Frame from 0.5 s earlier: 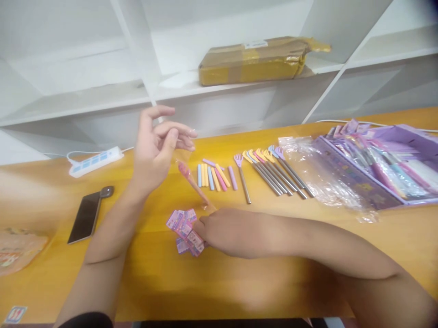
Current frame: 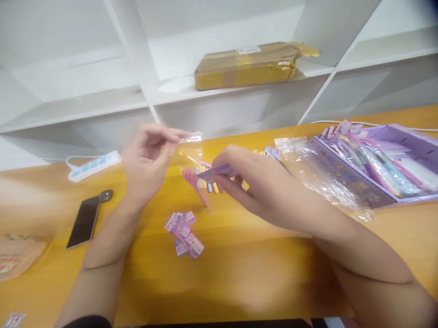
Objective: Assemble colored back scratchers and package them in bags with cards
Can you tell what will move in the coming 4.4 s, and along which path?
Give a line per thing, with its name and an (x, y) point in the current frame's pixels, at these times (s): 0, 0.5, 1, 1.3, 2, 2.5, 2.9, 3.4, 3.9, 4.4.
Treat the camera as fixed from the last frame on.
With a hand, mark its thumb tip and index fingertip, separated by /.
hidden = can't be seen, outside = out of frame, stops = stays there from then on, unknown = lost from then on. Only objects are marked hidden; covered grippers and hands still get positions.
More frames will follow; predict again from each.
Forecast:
pink back scratcher in clear bag: (196, 186) (200, 193) (206, 192) (211, 191) (212, 190) (211, 190) (210, 190) (208, 191) (213, 185) (212, 182)
purple printed card: (215, 171) hidden hidden hidden hidden (210, 163) (209, 166) (209, 170) hidden (209, 155)
left hand: (180, 138)/(176, 141) (188, 150)/(198, 146) (178, 158)/(207, 145) (175, 157)/(208, 146) (166, 151)/(210, 144) (171, 156)/(206, 142) (174, 155)/(206, 139) (178, 162)/(208, 140) (199, 170)/(203, 133) (214, 177)/(218, 154)
right hand: (214, 178)/(217, 182) (237, 154)/(232, 138) (236, 154)/(252, 119) (232, 153)/(238, 128) (237, 153)/(215, 150) (234, 161)/(207, 155) (225, 167)/(206, 158) (222, 175)/(204, 164) (221, 160)/(213, 142) (224, 155)/(218, 161)

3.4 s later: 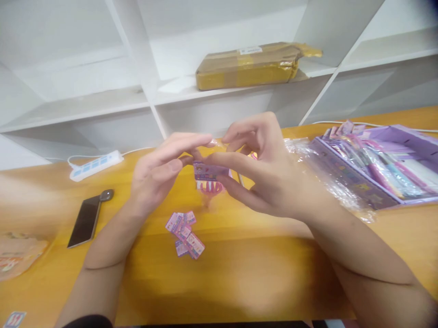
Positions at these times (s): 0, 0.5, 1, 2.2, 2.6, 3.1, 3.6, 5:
pink back scratcher in clear bag: (209, 191) (214, 185) (213, 182) stops
purple printed card: (211, 170) (215, 161) (212, 155) (213, 155) (211, 156) (211, 158) (211, 158) (196, 154)
left hand: (179, 162)/(209, 140) (200, 171)/(204, 133) (215, 177)/(219, 154) (210, 163)/(214, 164) (209, 162)/(207, 168) (208, 164)/(207, 171) (199, 165)/(202, 175) (190, 165)/(184, 171)
right hand: (223, 175)/(205, 164) (222, 160)/(214, 142) (225, 155)/(219, 161) (218, 165)/(219, 166) (211, 166)/(220, 161) (212, 166)/(215, 173) (219, 162)/(225, 173) (212, 197)/(208, 198)

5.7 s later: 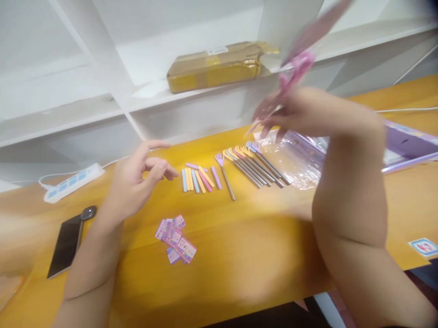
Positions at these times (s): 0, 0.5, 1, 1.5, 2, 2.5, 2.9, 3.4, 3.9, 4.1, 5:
pink back scratcher in clear bag: (285, 87) (318, 122) (336, 142) hidden hidden hidden hidden hidden hidden hidden hidden
blue claw with telescopic metal shaft: (266, 163) (266, 163) (266, 163) (266, 163) (266, 163) (263, 161) (264, 158) (258, 135) (249, 122) (245, 118) (257, 99)
blue handle grip: (184, 180) (184, 180) (184, 180) (184, 180) (184, 180) (184, 180) (183, 180) (175, 182) (170, 165) (164, 172) (152, 162)
left hand: (167, 161)/(169, 149) (171, 162)/(174, 153) (171, 162)/(175, 155) (173, 162)/(177, 156) (178, 169)/(176, 175) (184, 178)/(175, 186) (186, 177)/(177, 185) (180, 181)/(175, 185) (178, 166)/(175, 175) (183, 169)/(185, 174) (177, 161)/(182, 161)

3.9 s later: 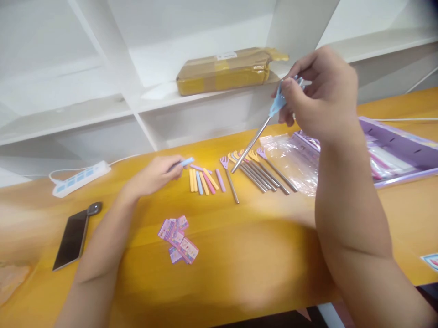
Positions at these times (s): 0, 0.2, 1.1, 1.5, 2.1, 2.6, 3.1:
blue claw with telescopic metal shaft: (264, 126) (260, 122) (270, 104) (262, 104) (238, 111) (217, 127) (202, 140)
blue handle grip: (183, 164) (184, 169) (172, 160) (172, 152) (164, 151) (161, 157) (161, 160)
left hand: (184, 166)/(180, 175) (190, 170)/(191, 175) (184, 161)/(189, 162) (178, 155)/(185, 155) (174, 152)/(184, 151) (177, 156)/(188, 154) (179, 158)/(189, 158)
right hand: (271, 85)/(289, 83) (271, 81)/(297, 76) (319, 59)/(353, 77) (306, 63)/(337, 58) (299, 67)/(290, 74) (259, 99)/(249, 98) (238, 121)/(225, 114)

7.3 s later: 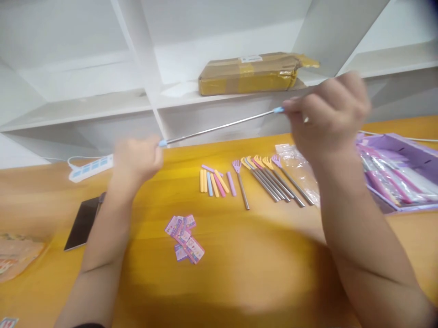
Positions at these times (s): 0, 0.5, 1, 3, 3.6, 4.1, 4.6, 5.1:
blue claw with telescopic metal shaft: (229, 125) (209, 159) (208, 158) (265, 99) (265, 98) (228, 139) (209, 163) (207, 163)
blue handle grip: (162, 143) (186, 161) (185, 160) (113, 134) (108, 134) (179, 154) (186, 165) (183, 164)
left hand: (154, 149)/(153, 154) (178, 162)/(175, 169) (177, 162)/(175, 167) (116, 137)/(107, 144) (113, 136)/(104, 144) (166, 159)/(168, 166) (166, 167)/(170, 176) (165, 163)/(167, 173)
right hand: (282, 102)/(290, 114) (221, 152)/(230, 163) (221, 152)/(232, 162) unknown

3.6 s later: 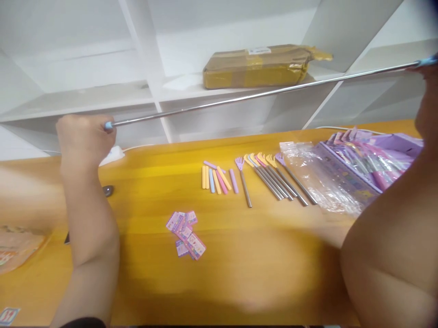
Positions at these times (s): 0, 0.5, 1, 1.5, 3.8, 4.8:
blue claw with telescopic metal shaft: (274, 92) (234, 134) (214, 159) (211, 159) (289, 84) (234, 137)
blue handle grip: (108, 126) (181, 149) (189, 160) (186, 159) (101, 122) (187, 151)
left hand: (113, 129)/(104, 136) (168, 154)/(170, 161) (169, 162)/(172, 171) (167, 158)/(169, 168) (97, 123)/(96, 133) (170, 154)/(172, 161)

